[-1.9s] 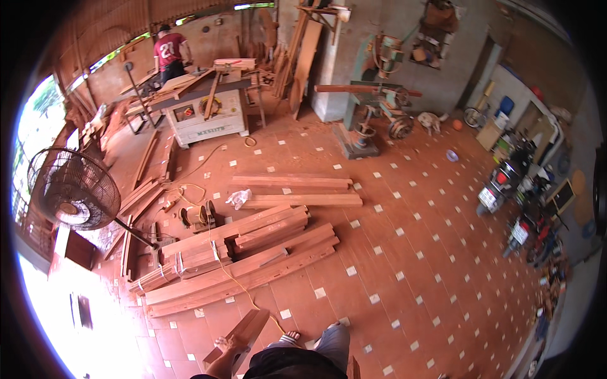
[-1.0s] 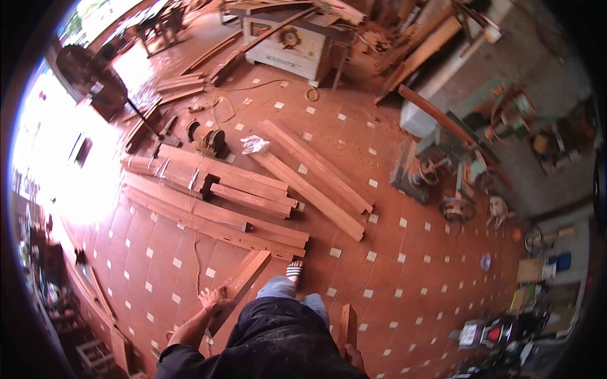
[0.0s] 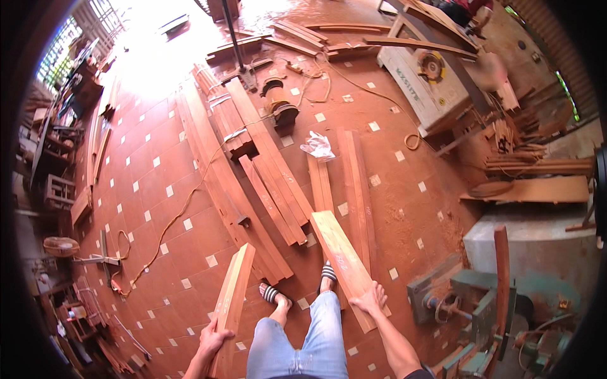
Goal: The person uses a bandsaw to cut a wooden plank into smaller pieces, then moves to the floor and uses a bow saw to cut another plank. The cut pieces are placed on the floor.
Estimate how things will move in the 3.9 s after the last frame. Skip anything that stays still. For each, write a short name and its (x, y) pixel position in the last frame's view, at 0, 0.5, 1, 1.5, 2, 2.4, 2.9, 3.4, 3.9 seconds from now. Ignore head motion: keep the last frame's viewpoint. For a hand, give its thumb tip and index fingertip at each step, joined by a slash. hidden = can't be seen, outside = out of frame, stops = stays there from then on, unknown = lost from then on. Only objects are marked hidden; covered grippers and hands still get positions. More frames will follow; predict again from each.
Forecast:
pair of short wooden planks: (230, 303) (250, 285) (254, 278) (270, 280) (283, 223) (288, 173) (272, 180) (264, 188) (264, 188)
pair of short wooden planks: (346, 267) (299, 195) (291, 193) (280, 193) stops
left hand: (231, 335)/(220, 317) (262, 339)/(246, 329) (270, 333)/(249, 323) (264, 337)/(256, 312) (259, 257)/(250, 226) (243, 340)/(224, 326) (260, 372)/(241, 368) (253, 373)/(249, 371) (184, 337)/(183, 336)
right hand: (350, 302)/(374, 283) (308, 227)/(323, 207) (299, 213)/(312, 197) (301, 267)/(278, 255) (337, 269)/(343, 242) (308, 212)/(328, 196) (301, 217)/(315, 200) (303, 256)/(311, 245) (256, 243)/(266, 236)

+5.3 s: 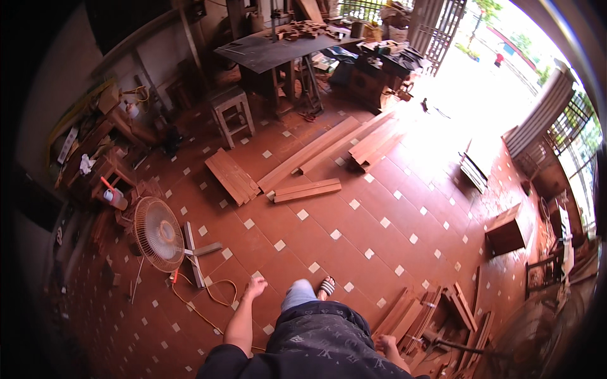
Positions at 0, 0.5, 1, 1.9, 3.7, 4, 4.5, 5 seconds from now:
small wooden bow saw: hidden hidden hidden hidden (311, 80) (312, 79) (312, 79) (296, 96)
left hand: (262, 284)/(260, 279) (282, 248)/(281, 250) (306, 135)/(301, 137) (272, 63)/(267, 60) (301, 74)/(298, 67) (304, 73)/(301, 70) (307, 76)/(302, 77) (291, 91)/(285, 92)
right hand: (374, 335)/(373, 337) (395, 198)/(394, 199) (399, 195)/(399, 195) (352, 92)/(354, 95) (313, 67)/(316, 66) (325, 72)/(328, 70) (335, 72)/(335, 73) (318, 69)/(321, 69)

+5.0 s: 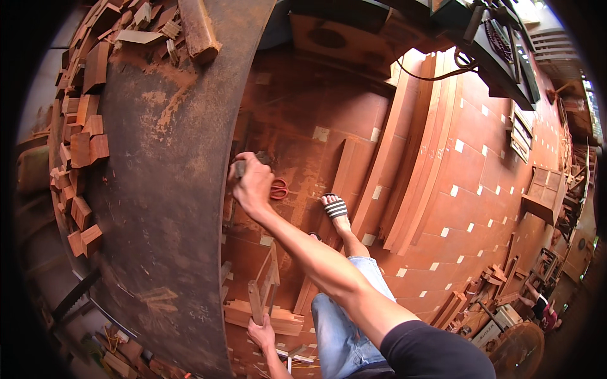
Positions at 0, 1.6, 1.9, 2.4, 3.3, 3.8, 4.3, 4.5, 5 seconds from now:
small wooden bow saw: (267, 280) (303, 284) (399, 254) (536, 212) (543, 112) (526, 81) (529, 86) (537, 95) (544, 108)
dark wooden bow saw: (254, 163) (288, 211) hidden hidden hidden hidden hidden hidden hidden
large wooden bow saw: hidden (523, 129) (523, 129) (523, 129) (523, 129) (523, 129) (535, 140) (552, 166) (557, 205)
left hand: (266, 313)/(259, 317) (306, 308)/(300, 311) (386, 290)/(380, 282) (527, 234)/(526, 229) (548, 113)/(546, 110) (540, 81)/(536, 77) (536, 82)/(533, 80) (546, 86)/(543, 84) (550, 105)/(549, 102)
right hand: (237, 173)/(241, 159) (448, 313)/(447, 310) (470, 285)/(467, 283) (490, 267)/(489, 269) (525, 170)/(523, 170) (515, 118)/(511, 124) (532, 136)/(533, 141) (550, 166)/(549, 171) (554, 214)/(555, 216)

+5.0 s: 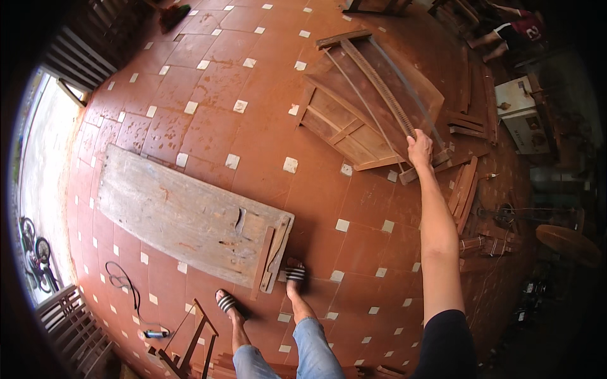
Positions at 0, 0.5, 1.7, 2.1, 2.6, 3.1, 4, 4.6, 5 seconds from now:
small wooden bow saw: (193, 346) (207, 343) (210, 330) (212, 337) (199, 347) (186, 348) (184, 348) (183, 341) (151, 340)
short thin wooden strip: (263, 262) (263, 262) (379, 105) (364, 105) hidden hidden hidden hidden hidden
left hand: (189, 367)/(186, 367) outside (212, 376)/(209, 376) (225, 373)/(224, 374) (228, 372)/(222, 370) (207, 360)/(206, 357) (205, 359)/(200, 358) outside outside
right hand: (405, 135)/(411, 129) (276, 239)/(270, 234) (406, 139)/(411, 141) (338, 198)/(341, 189) (218, 358)/(213, 350) (205, 361)/(197, 348) (192, 354)/(202, 352) (192, 351)/(196, 350) (159, 343)/(160, 343)

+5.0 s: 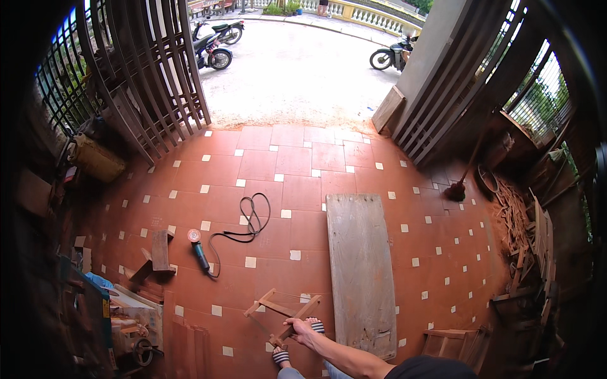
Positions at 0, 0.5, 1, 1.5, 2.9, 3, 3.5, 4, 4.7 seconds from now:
small wooden bow saw: (281, 310) (359, 264) hidden hidden (386, 289) (392, 274) (400, 230) (390, 217) (401, 233)
left hand: outside (264, 364)/(261, 365) (205, 331)/(203, 333) unknown
right hand: (285, 320)/(285, 321) (362, 277)/(362, 285) (361, 261)/(362, 269) (345, 254)/(350, 260) (396, 275)/(402, 281) (400, 270)/(407, 275) (413, 235)/(417, 238) (404, 222)/(406, 220) (418, 229)/(420, 225)

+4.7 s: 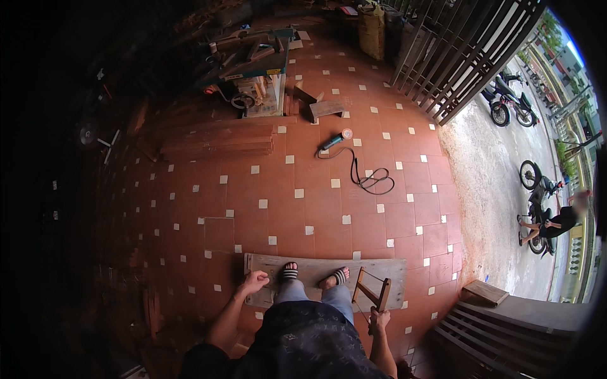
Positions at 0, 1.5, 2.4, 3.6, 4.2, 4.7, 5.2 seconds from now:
small wooden bow saw: (370, 294) (249, 268) (254, 276) (226, 258) (227, 265) (235, 283) (231, 318)
long narrow wooden plank: (216, 153) (216, 153) (216, 153) (216, 153) (221, 158) (227, 184) (255, 228)
left hand: (269, 279)/(266, 275) (278, 270)/(276, 272) (257, 259)/(253, 265) (225, 255)/(227, 258) (228, 266)/(231, 268) (233, 280)/(236, 287) (229, 313)/(232, 321)
right hand: (373, 308)/(376, 312) (277, 307)/(282, 299) (297, 300)/(301, 301) (289, 172)/(293, 171) (268, 153)/(270, 155) (255, 196)/(260, 198) (323, 261)/(327, 252)

